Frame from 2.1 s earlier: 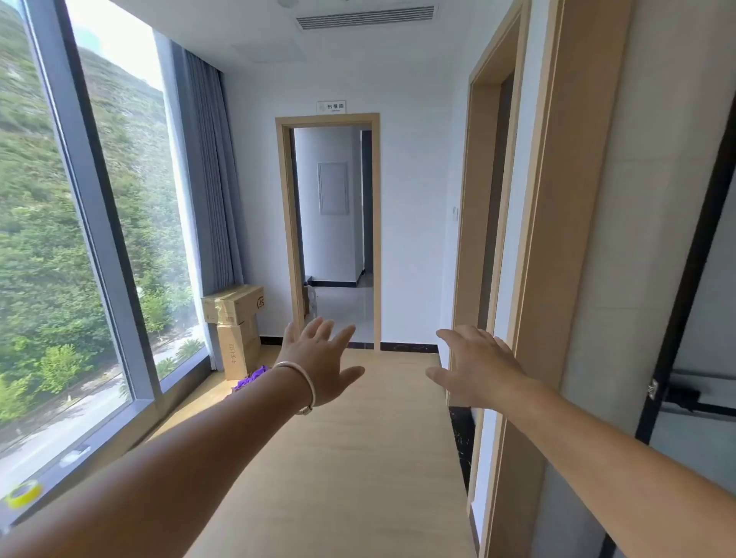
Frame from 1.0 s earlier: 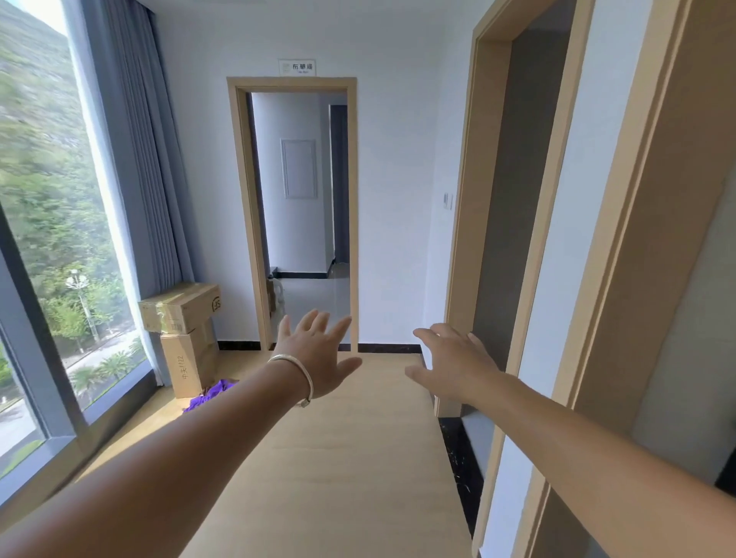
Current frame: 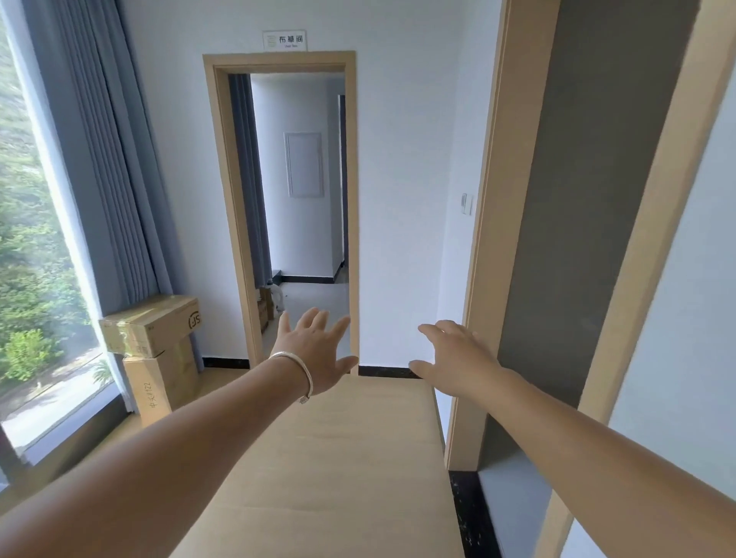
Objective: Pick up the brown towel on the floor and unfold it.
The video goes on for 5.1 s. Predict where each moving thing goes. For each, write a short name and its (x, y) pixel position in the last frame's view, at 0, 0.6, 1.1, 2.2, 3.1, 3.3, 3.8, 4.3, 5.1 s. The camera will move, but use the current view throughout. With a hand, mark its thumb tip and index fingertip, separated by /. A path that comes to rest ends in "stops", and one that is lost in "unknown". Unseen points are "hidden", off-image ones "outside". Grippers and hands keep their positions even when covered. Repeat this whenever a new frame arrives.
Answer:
left hand: (358, 353)/(350, 311) (340, 273)/(336, 249) (357, 257)/(352, 239) (360, 235)/(354, 225) (260, 255)/(246, 247) (246, 259)/(231, 253) (242, 293)/(224, 292) (215, 343)/(200, 349) (211, 436)/(200, 445)
right hand: (410, 359)/(420, 323) (368, 277)/(375, 259) (379, 257)/(385, 243) (373, 231)/(375, 222) (273, 249)/(265, 242) (258, 254)/(248, 249) (246, 285)/(233, 282) (224, 325)/(206, 326) (212, 418)/(195, 426)

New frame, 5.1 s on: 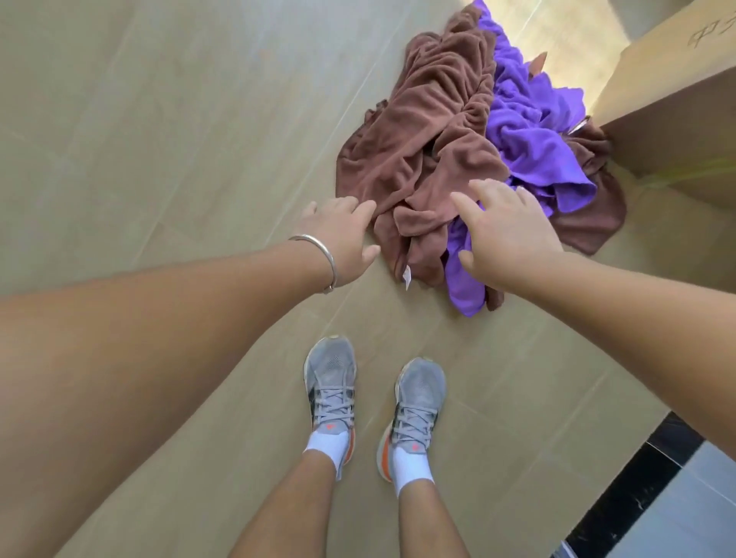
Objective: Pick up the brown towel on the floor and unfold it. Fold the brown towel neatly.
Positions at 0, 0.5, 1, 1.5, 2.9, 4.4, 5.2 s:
brown towel: (443, 178) (433, 184) (430, 87) hidden outside (130, 363) (43, 556)
left hand: (378, 239)/(370, 198) (427, 219)/(419, 178) (378, 65)/(375, 66) unknown
right hand: (462, 250)/(457, 187) (458, 198)/(453, 161) (492, 35)/(467, 22) unknown

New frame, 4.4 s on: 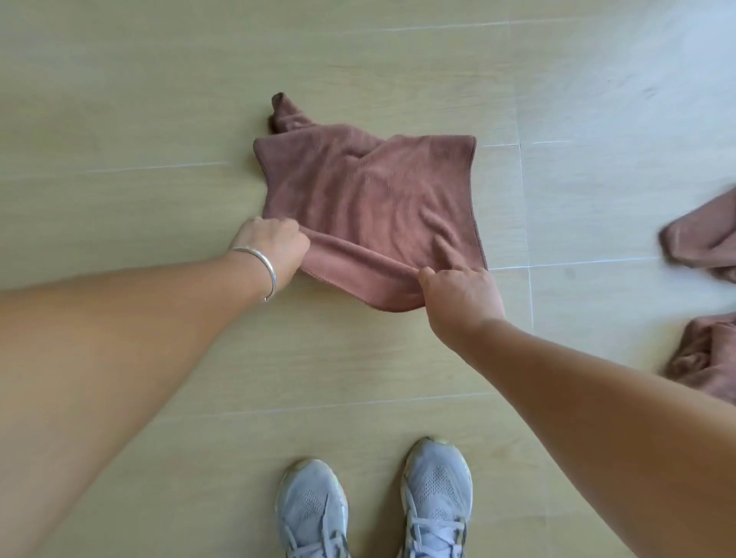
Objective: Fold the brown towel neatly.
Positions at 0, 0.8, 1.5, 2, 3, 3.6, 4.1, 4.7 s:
brown towel: (370, 213) (330, 353) hidden hidden (376, 357) (384, 307) (384, 303) (379, 321)
left hand: (273, 255)/(290, 249) (63, 274)/(50, 289) unknown
right hand: (443, 287)/(426, 284) (674, 291)/(611, 301) unknown

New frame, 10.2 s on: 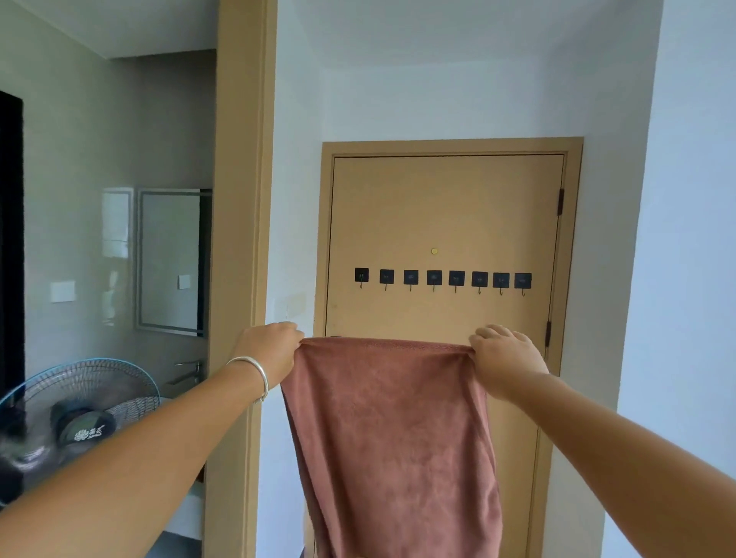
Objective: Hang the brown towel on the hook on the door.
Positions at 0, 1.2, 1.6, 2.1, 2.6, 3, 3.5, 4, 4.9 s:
brown towel: (393, 446) (358, 335) (353, 324) (346, 312) (350, 304) (353, 309) (358, 312) (358, 312) hidden
left hand: (286, 338)/(289, 354) (308, 298)/(310, 304) (314, 293)/(317, 298) (331, 290)/(332, 291) (342, 282)/(344, 276) (354, 297)/(346, 301) (339, 307)/(343, 305) (398, 287)/(398, 272) (515, 310)/(522, 293)
right hand: (473, 349)/(468, 347) (405, 301)/(401, 300) (399, 301)/(394, 304) (383, 292)/(374, 292) (374, 283)/(369, 277) (369, 304)/(366, 293) (370, 311)/(368, 304) (422, 288)/(423, 282) (542, 314)/(552, 304)

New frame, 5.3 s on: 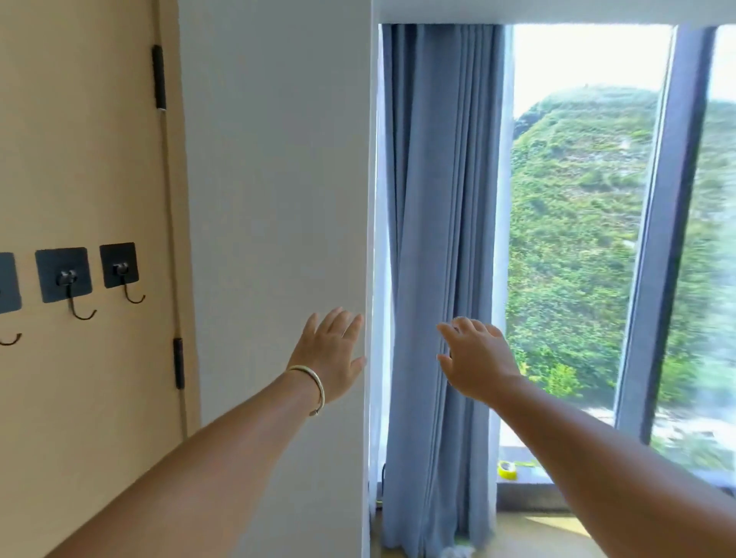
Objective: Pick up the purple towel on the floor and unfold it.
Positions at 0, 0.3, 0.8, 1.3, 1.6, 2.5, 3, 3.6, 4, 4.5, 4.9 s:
left hand: (364, 351)/(359, 308) (484, 368)/(477, 322) outside outside unknown
right hand: (437, 353)/(440, 327) (566, 388)/(566, 353) outside unknown

